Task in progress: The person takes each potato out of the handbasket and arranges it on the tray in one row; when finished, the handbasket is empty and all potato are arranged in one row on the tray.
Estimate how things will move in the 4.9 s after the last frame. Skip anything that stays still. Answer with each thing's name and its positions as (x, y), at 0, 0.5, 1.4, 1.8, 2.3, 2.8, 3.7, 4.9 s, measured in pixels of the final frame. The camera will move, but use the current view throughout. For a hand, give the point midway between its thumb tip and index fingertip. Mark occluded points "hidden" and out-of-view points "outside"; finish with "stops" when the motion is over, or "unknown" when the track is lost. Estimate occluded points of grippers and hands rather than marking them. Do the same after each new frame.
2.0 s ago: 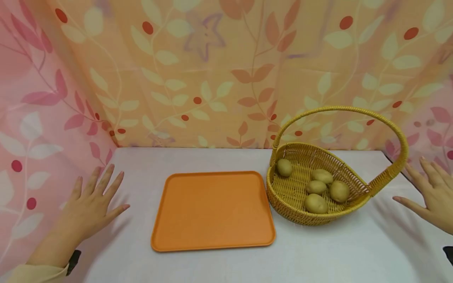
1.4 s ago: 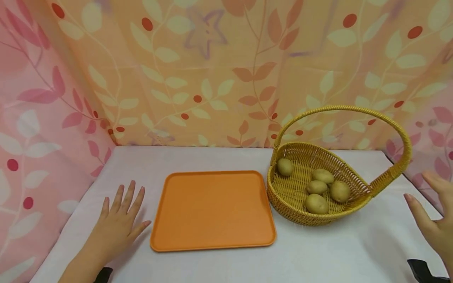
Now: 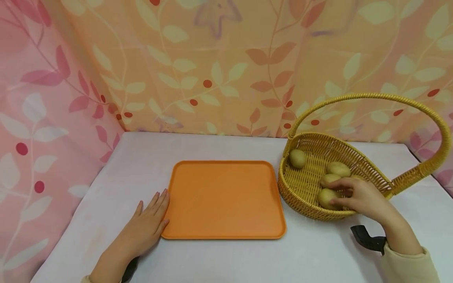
yellow potato: (328, 199) (327, 199) (326, 190) (328, 183) (324, 178) (300, 174) (241, 178) (184, 182)
right hand: (327, 195) (326, 199) (325, 189) (329, 181) (324, 176) (301, 173) (240, 177) (181, 180)

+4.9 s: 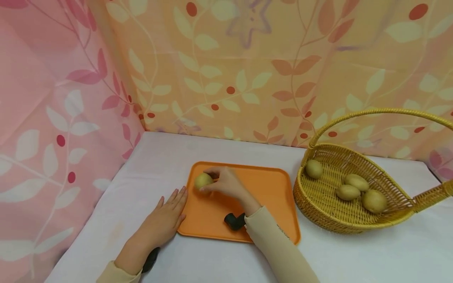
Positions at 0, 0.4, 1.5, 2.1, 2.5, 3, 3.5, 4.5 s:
right hand: (200, 181) (195, 182) (197, 182) (206, 178) (217, 173) (242, 176) (288, 178) (349, 180)

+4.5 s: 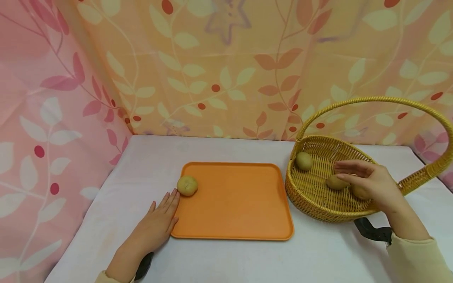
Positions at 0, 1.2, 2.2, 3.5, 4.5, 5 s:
yellow potato: (336, 182) (336, 182) (333, 191) (345, 176) (298, 154) (257, 151)
right hand: (338, 171) (337, 182) (329, 193) (351, 173) (306, 155) (266, 153)

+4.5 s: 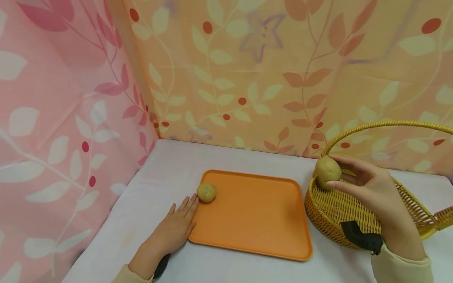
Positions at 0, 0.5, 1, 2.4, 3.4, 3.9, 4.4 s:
yellow potato: (328, 171) (288, 164) (253, 168) (231, 196) (224, 196) (225, 197) (223, 200)
right hand: (331, 172) (289, 166) (252, 170) (228, 196) stops

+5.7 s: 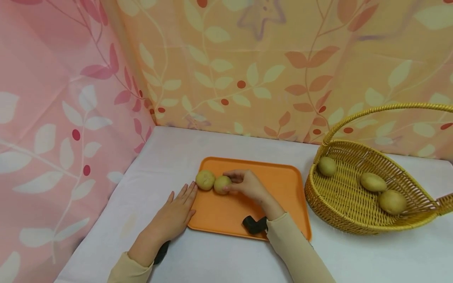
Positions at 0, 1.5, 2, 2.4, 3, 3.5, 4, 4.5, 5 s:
right hand: (222, 181) (311, 160) (340, 149) (341, 146) (336, 153) (331, 162) (327, 171) stops

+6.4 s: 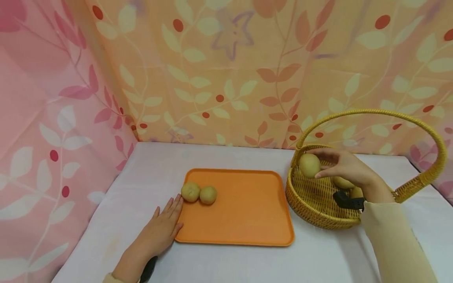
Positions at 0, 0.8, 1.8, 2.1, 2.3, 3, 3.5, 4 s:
yellow potato: (309, 165) (277, 179) (230, 192) (229, 196) (228, 197) stops
right hand: (311, 164) (278, 180) (229, 192) (227, 196) (227, 196) (225, 193) (226, 193) (229, 191)

